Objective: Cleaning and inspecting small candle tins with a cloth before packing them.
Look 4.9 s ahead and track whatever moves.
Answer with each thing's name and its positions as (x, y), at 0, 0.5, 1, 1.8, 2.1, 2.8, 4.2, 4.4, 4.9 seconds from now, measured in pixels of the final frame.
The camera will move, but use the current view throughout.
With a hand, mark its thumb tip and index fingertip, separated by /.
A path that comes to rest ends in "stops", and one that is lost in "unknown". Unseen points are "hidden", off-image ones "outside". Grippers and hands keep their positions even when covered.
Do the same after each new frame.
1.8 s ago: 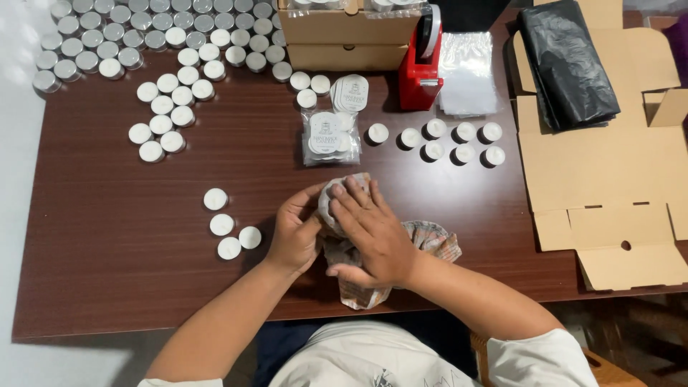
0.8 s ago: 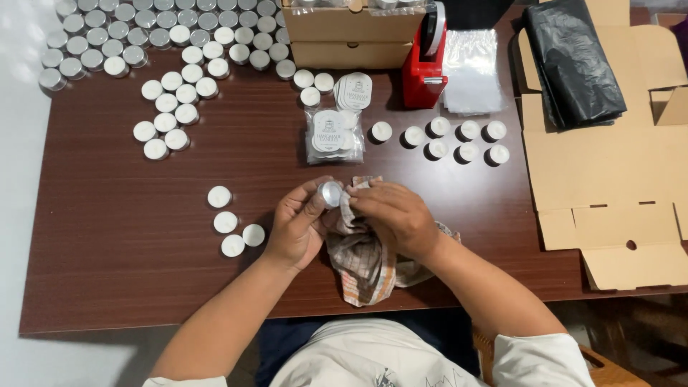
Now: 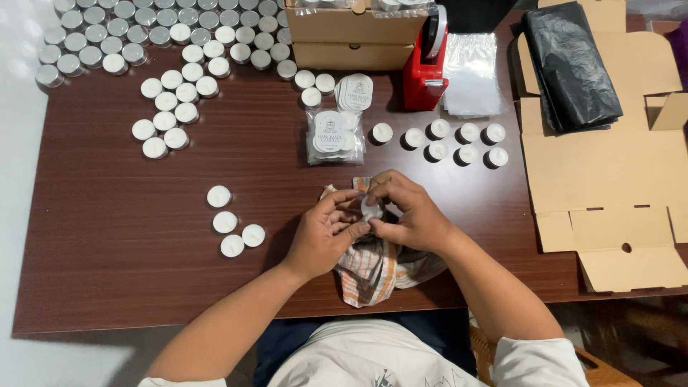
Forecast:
small white candle tin: (371, 209) (362, 205) (408, 163) (417, 149) stops
small white candle tin: (218, 196) (218, 196) (218, 196) (218, 196) (218, 196) hidden (338, 187) hidden hidden
left hand: (372, 226)/(361, 191) (360, 218)/(349, 186) (354, 229)/(371, 234) (355, 234)/(371, 235) (356, 228)/(365, 226) (282, 189)/(275, 180) (347, 187)/(348, 178) (361, 203)/(356, 195) (355, 202)/(350, 190)
right hand: (365, 219)/(368, 203) (367, 217)/(357, 191) (406, 171)/(413, 163) (421, 158)/(422, 154) (374, 203)/(371, 184) (383, 192)/(378, 185) (346, 243)/(343, 190) (350, 230)/(353, 173) (342, 240)/(346, 183)

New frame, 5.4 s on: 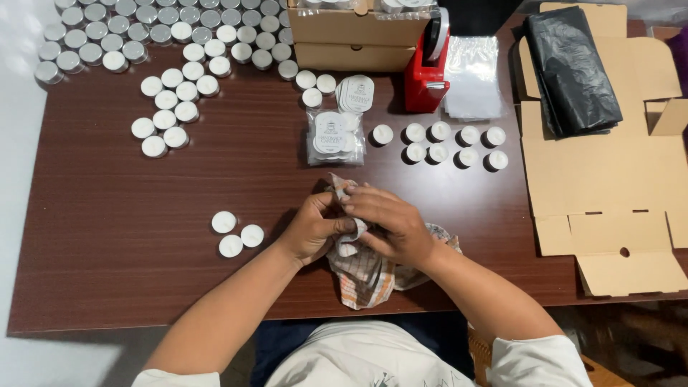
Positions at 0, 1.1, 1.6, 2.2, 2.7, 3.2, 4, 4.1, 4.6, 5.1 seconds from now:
small white candle tin: hidden (338, 200) (334, 192) (336, 195) (335, 192) (338, 194) (341, 201) (342, 205) (351, 207) (353, 204)
left hand: (369, 220)/(364, 203) (339, 204)/(342, 191) (338, 196)/(338, 185) (339, 196)/(341, 184) (341, 196)/(342, 182) (347, 198)/(345, 180) (328, 197)/(344, 186) (328, 197)/(349, 190) (341, 203)/(357, 190) (346, 202)/(356, 190)
right hand: (350, 235)/(343, 208) (348, 240)/(344, 183) (337, 256)/(340, 196) (347, 245)/(346, 185) (342, 265)/(340, 199) (339, 259)/(342, 192) (375, 216)/(361, 207) (397, 200)/(383, 194) (381, 208)/(380, 190) (376, 207)/(361, 198)

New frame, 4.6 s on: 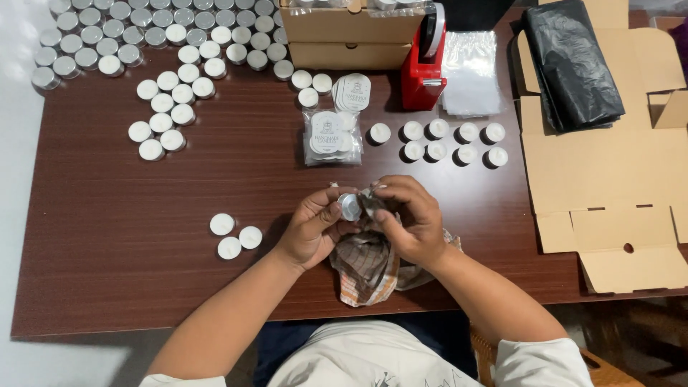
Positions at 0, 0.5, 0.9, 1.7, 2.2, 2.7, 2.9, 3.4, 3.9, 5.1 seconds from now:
left hand: (338, 203)/(355, 190) (343, 202)/(354, 189) (348, 208)/(354, 190) (366, 226)/(358, 192) (361, 219)/(356, 185) (352, 210)/(339, 191) (353, 211)/(339, 192) (353, 209)/(347, 185) (353, 213)/(352, 188) (367, 211)/(348, 183)
right hand: (378, 208)/(377, 190) (373, 207)/(357, 198) (366, 211)/(357, 205) (372, 220)/(361, 226) (372, 198)/(358, 195) (363, 214)/(350, 203) (367, 208)/(357, 199) (367, 201)/(358, 187) (371, 216)/(357, 200) (359, 221)/(352, 197)

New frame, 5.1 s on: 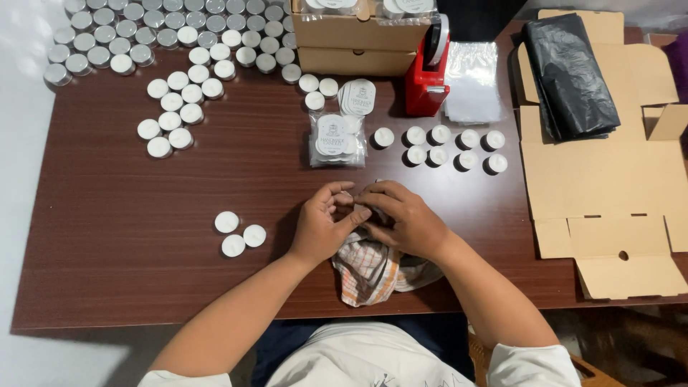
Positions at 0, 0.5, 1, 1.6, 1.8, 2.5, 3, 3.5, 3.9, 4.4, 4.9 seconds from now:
small white candle tin: (359, 206) (383, 158) stops
small white candle tin: (226, 221) (226, 221) (226, 221) (226, 221) (228, 215) (236, 191) (365, 200) (344, 198) (347, 202) (348, 204) hidden
left hand: (370, 212)/(352, 185) (372, 231)/(380, 220) (372, 233)/(378, 220) (351, 220)/(356, 207) (250, 201)/(240, 186) (251, 199)/(237, 179) (376, 209)/(369, 188) (352, 202)/(345, 191) (365, 206)/(355, 195) (359, 213)/(351, 196) (365, 229)/(352, 205)
right hand: (362, 222)/(356, 198) (387, 167)/(390, 157) (394, 164)/(392, 156) (384, 206)/(376, 196) (387, 208)/(378, 197) (378, 196)/(378, 195) (380, 196)/(380, 193) (349, 230)/(349, 181) (340, 252)/(346, 185) (343, 247)/(352, 178) (361, 251)/(351, 207)

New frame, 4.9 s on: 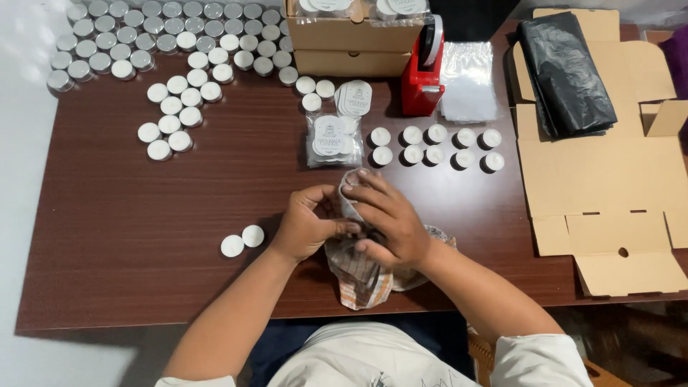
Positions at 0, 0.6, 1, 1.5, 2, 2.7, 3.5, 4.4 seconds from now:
left hand: (361, 227)/(347, 204) (368, 237)/(354, 210) (369, 234)/(353, 208) (365, 235)/(353, 203) (360, 226)/(356, 194) (367, 228)/(359, 200) (367, 232)/(360, 207) (354, 211)/(347, 197)
right hand: (356, 249)/(346, 205) (364, 254)/(351, 213) (363, 256)/(348, 218) (367, 220)/(357, 210) (367, 213)/(357, 212) (368, 205)/(360, 204) (372, 203)/(362, 203) (362, 214)/(362, 213)

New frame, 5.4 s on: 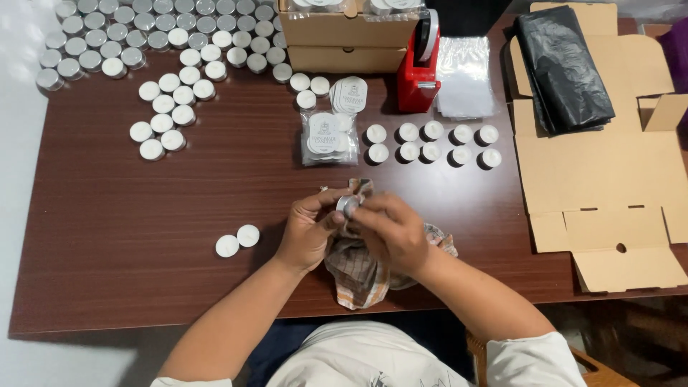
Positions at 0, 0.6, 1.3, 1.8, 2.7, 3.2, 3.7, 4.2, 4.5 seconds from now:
left hand: (349, 210)/(353, 191) (348, 208)/(353, 192) (338, 198)/(350, 184) (340, 202)/(347, 185) (357, 217)/(350, 192) (356, 218)/(348, 194) (355, 211)/(353, 189) (348, 202)/(354, 183) (343, 197)/(349, 181)
right hand: (361, 213)/(349, 211) (359, 212)/(353, 211) (358, 208)/(352, 217) (364, 198)/(351, 203) (363, 199)/(357, 198) (363, 199)/(358, 198) (364, 195)/(357, 198) (368, 193)/(362, 194) (365, 187)/(357, 188)

